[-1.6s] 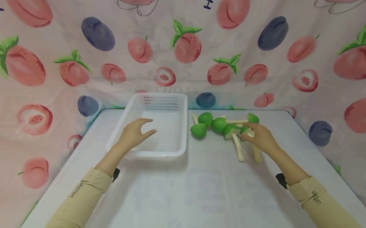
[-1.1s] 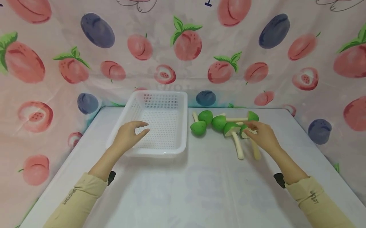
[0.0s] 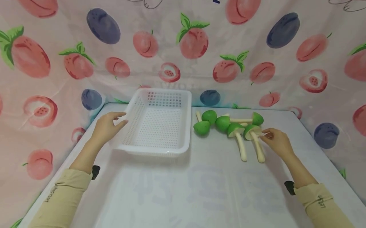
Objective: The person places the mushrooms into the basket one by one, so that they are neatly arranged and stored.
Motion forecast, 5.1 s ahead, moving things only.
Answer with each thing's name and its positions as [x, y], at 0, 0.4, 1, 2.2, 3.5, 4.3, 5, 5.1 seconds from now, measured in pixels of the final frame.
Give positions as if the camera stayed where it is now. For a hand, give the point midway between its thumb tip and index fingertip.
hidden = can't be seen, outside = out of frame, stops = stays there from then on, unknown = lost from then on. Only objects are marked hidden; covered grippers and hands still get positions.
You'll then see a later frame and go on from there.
green-capped toy mushroom: [256, 140] [256, 140] [256, 140] [256, 140] [256, 130] [241, 119] [214, 111] [210, 109]
left hand: [128, 117] [119, 115] [122, 117] [123, 123] stops
right hand: [262, 135] [263, 137] [263, 140] [258, 138] [256, 129] [241, 117] [214, 110] [210, 109]

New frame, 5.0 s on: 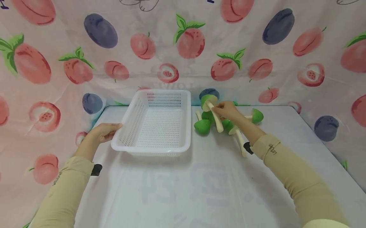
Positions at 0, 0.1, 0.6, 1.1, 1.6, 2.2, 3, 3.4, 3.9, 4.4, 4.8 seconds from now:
green-capped toy mushroom: [213, 110] [209, 108] [192, 100] [178, 95] [160, 93] [155, 108] [154, 115] stops
right hand: [214, 109] [209, 108] [193, 100] [179, 95] [162, 94] [157, 107] [158, 114] [158, 117] [158, 110] [158, 104] [160, 101]

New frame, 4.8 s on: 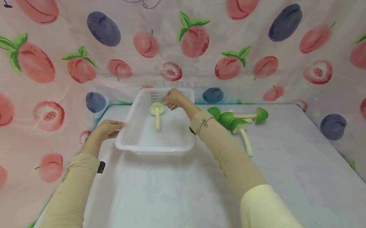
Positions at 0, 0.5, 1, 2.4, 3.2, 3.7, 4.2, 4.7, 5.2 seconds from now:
green-capped toy mushroom: [243, 134] [243, 134] [243, 134] [243, 134] [244, 134] [245, 133] [245, 130] [244, 126] [235, 120]
right hand: [163, 100] [171, 100] [193, 105] [251, 130] [244, 134] [246, 132] [246, 129] [244, 125] [237, 119]

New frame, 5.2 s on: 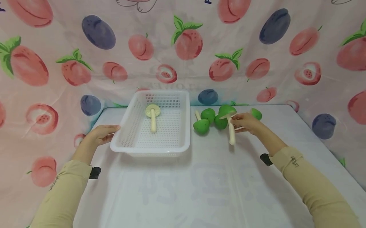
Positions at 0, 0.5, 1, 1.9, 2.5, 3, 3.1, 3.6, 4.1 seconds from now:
green-capped toy mushroom: [229, 120] [220, 115] [214, 109] [200, 101] [180, 100] [171, 98] [169, 97] [159, 101] [163, 108]
right hand: [231, 120] [222, 114] [215, 108] [202, 100] [182, 100] [171, 99] [170, 99] [163, 101] [169, 106]

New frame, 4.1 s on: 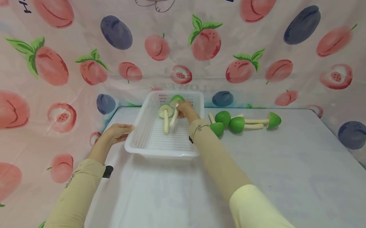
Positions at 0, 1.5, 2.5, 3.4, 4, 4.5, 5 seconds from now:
green-capped toy mushroom: [176, 108] [181, 116] stops
right hand: [182, 107] [185, 112] [179, 97] [218, 108] [243, 117] [251, 120] [251, 122]

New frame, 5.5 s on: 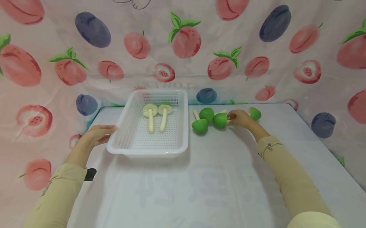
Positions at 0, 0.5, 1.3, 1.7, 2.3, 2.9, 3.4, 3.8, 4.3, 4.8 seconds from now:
green-capped toy mushroom: [225, 121] [225, 121] [224, 120] [226, 116] [219, 110] [205, 109] [190, 106] [176, 111] [161, 109] [155, 104]
right hand: [229, 120] [228, 121] [229, 120] [231, 116] [223, 110] [209, 110] [195, 108] [183, 112] [169, 111] [162, 106]

